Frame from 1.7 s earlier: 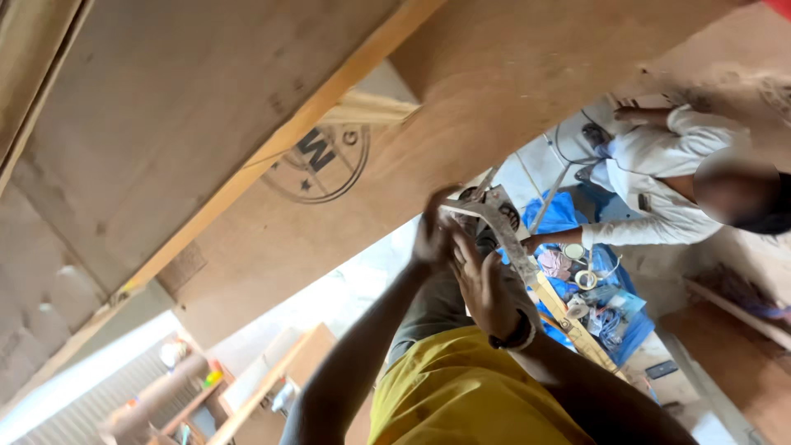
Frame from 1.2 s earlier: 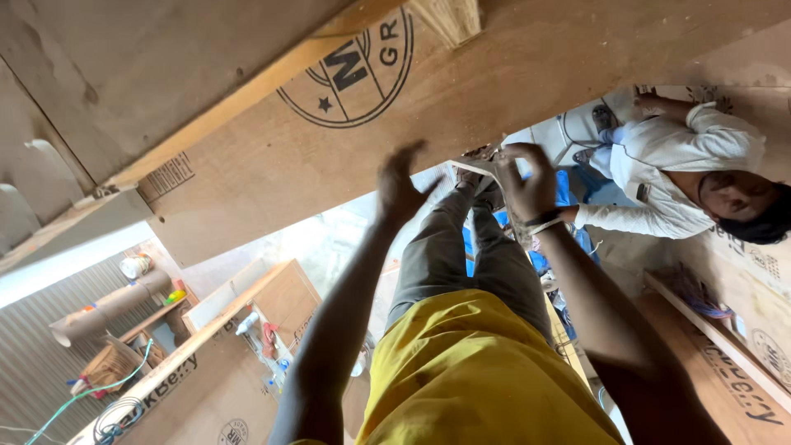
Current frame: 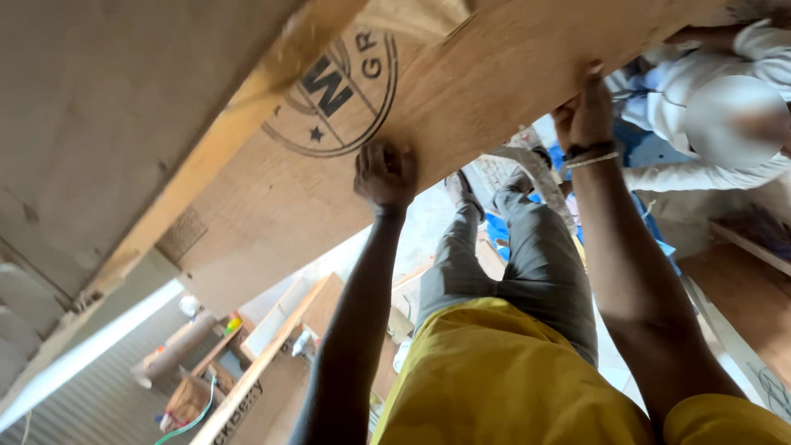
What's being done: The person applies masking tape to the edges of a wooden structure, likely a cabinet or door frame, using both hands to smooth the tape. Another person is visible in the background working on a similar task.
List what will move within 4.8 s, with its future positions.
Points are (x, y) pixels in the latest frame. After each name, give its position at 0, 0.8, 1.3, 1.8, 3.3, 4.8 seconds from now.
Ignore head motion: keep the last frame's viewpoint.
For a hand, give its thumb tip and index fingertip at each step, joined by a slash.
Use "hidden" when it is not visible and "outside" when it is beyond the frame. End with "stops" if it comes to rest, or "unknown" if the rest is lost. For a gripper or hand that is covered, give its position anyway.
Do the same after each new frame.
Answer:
left hand: (405, 148)/(392, 160) (418, 146)/(404, 152) (408, 150)/(402, 150) (412, 322)/(415, 287) (302, 290)/(320, 285) (215, 304)/(204, 301)
right hand: (601, 71)/(572, 49) (629, 18)/(615, 12) (632, 17)/(619, 4) (487, 238)/(508, 207) (358, 294)/(346, 288) (343, 211)/(355, 200)

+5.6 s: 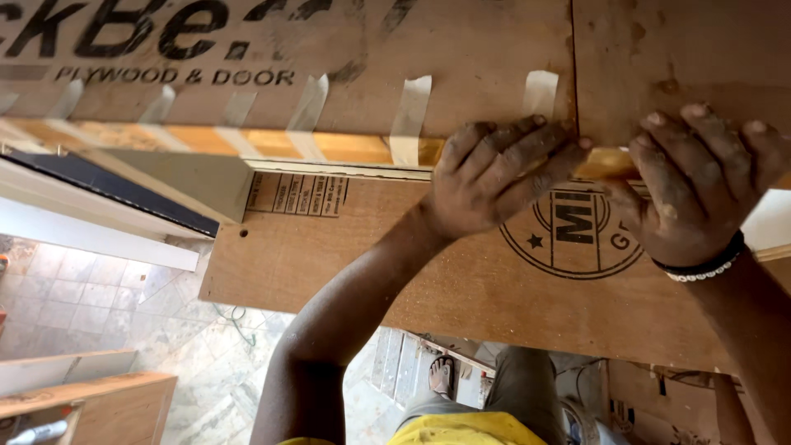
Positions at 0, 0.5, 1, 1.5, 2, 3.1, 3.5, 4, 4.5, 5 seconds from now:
left hand: (556, 175)/(582, 142) (550, 180)/(573, 146) (597, 172)/(567, 77) (587, 158)/(563, 92) (581, 162)/(562, 112) (573, 172)/(583, 124) (584, 166)/(583, 116) (563, 150)/(584, 113) (574, 156)/(590, 111) (595, 178)/(584, 121)
right hand: (595, 196)/(635, 147) (597, 201)/(617, 170) (568, 175)/(613, 115) unknown

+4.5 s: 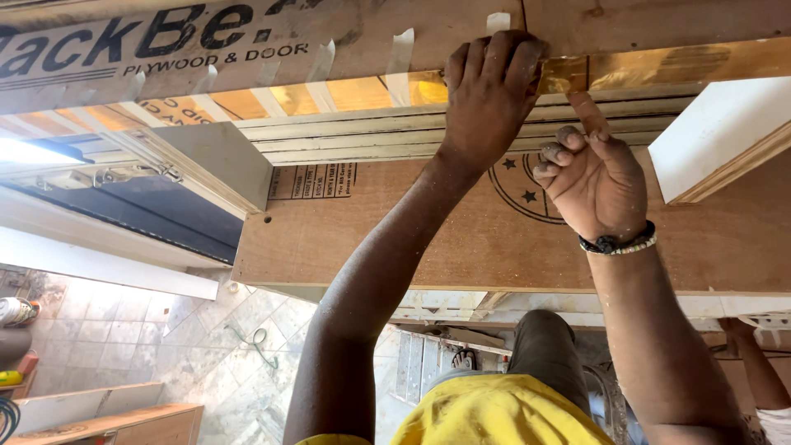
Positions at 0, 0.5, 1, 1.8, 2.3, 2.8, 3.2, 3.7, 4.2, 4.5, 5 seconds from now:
left hand: (539, 89)/(541, 42) (557, 101)/(537, 49) (549, 93)/(534, 55) (524, 109)/(524, 78) (565, 216)/(587, 196) (701, 327)/(685, 283) (644, 274)/(641, 250) (546, 251)/(549, 261) (539, 254)/(529, 265) (551, 257)/(543, 252) (574, 103)/(568, 116)
right hand: (602, 135)/(571, 96) (654, 127)/(613, 117) (615, 145)/(582, 105) (544, 178)/(541, 124) (518, 345)/(527, 284) (577, 341)/(622, 293) outside outside/(739, 437) (655, 262)/(652, 261) stops

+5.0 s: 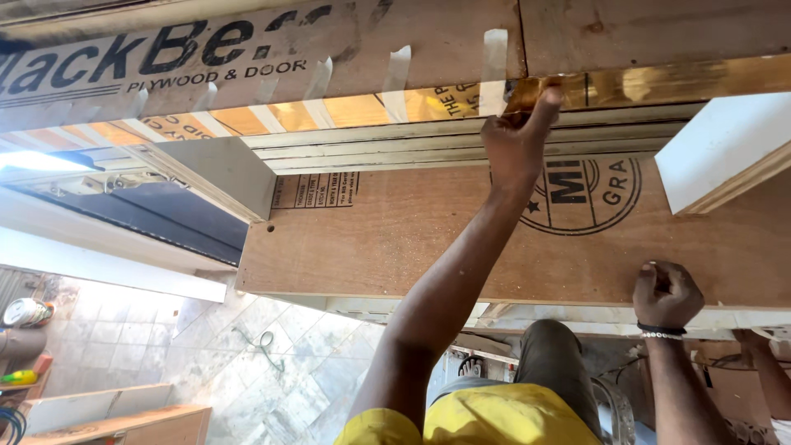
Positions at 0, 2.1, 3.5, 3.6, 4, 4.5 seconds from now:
left hand: (552, 104)/(549, 118) (532, 241)/(575, 249) (605, 300)/(599, 255) (597, 301)/(603, 274) (594, 289)/(599, 293) (587, 280)/(578, 304)
right hand: (652, 267)/(650, 270) (636, 282)/(626, 256) (727, 370)/(700, 349) outside outside outside

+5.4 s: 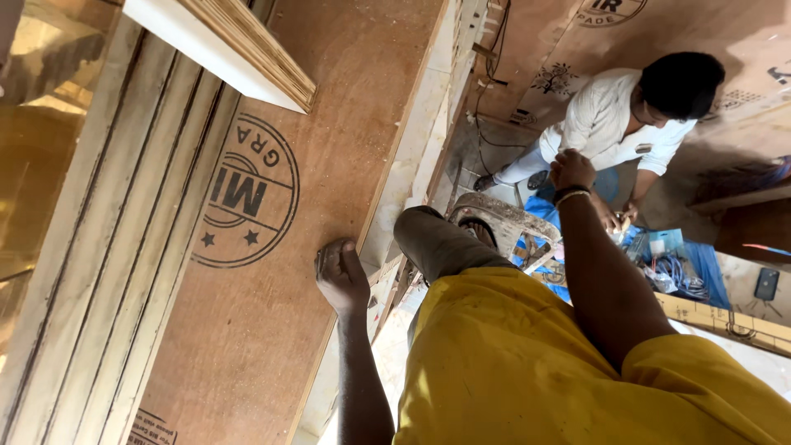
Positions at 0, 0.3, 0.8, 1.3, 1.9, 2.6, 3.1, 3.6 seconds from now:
roll of cream masking tape: (622, 226) (622, 226) (622, 226) (622, 226) (530, 139) (310, 236) outside outside
left hand: (345, 244)/(351, 241) (344, 243)/(348, 241) (345, 241)/(350, 240) (340, 244)/(351, 250) (350, 244)/(352, 250) (401, 279)/(323, 215) (318, 347)/(254, 308) (298, 355)/(268, 358)
right hand: (571, 144)/(563, 143) (553, 155)/(550, 157) (588, 185)/(585, 186) (568, 175)/(575, 187) (543, 128)/(535, 139) (455, 181)/(420, 186) (346, 329)/(318, 286) (327, 333)/(298, 305)

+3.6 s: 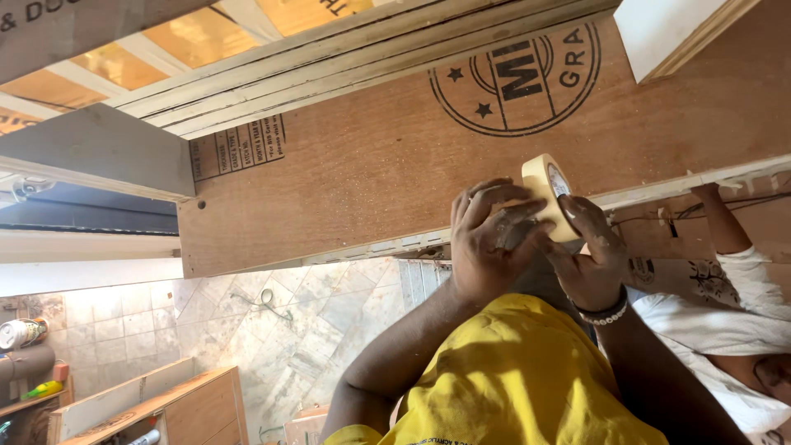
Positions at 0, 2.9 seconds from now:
right hand: (539, 237)/(564, 199) outside

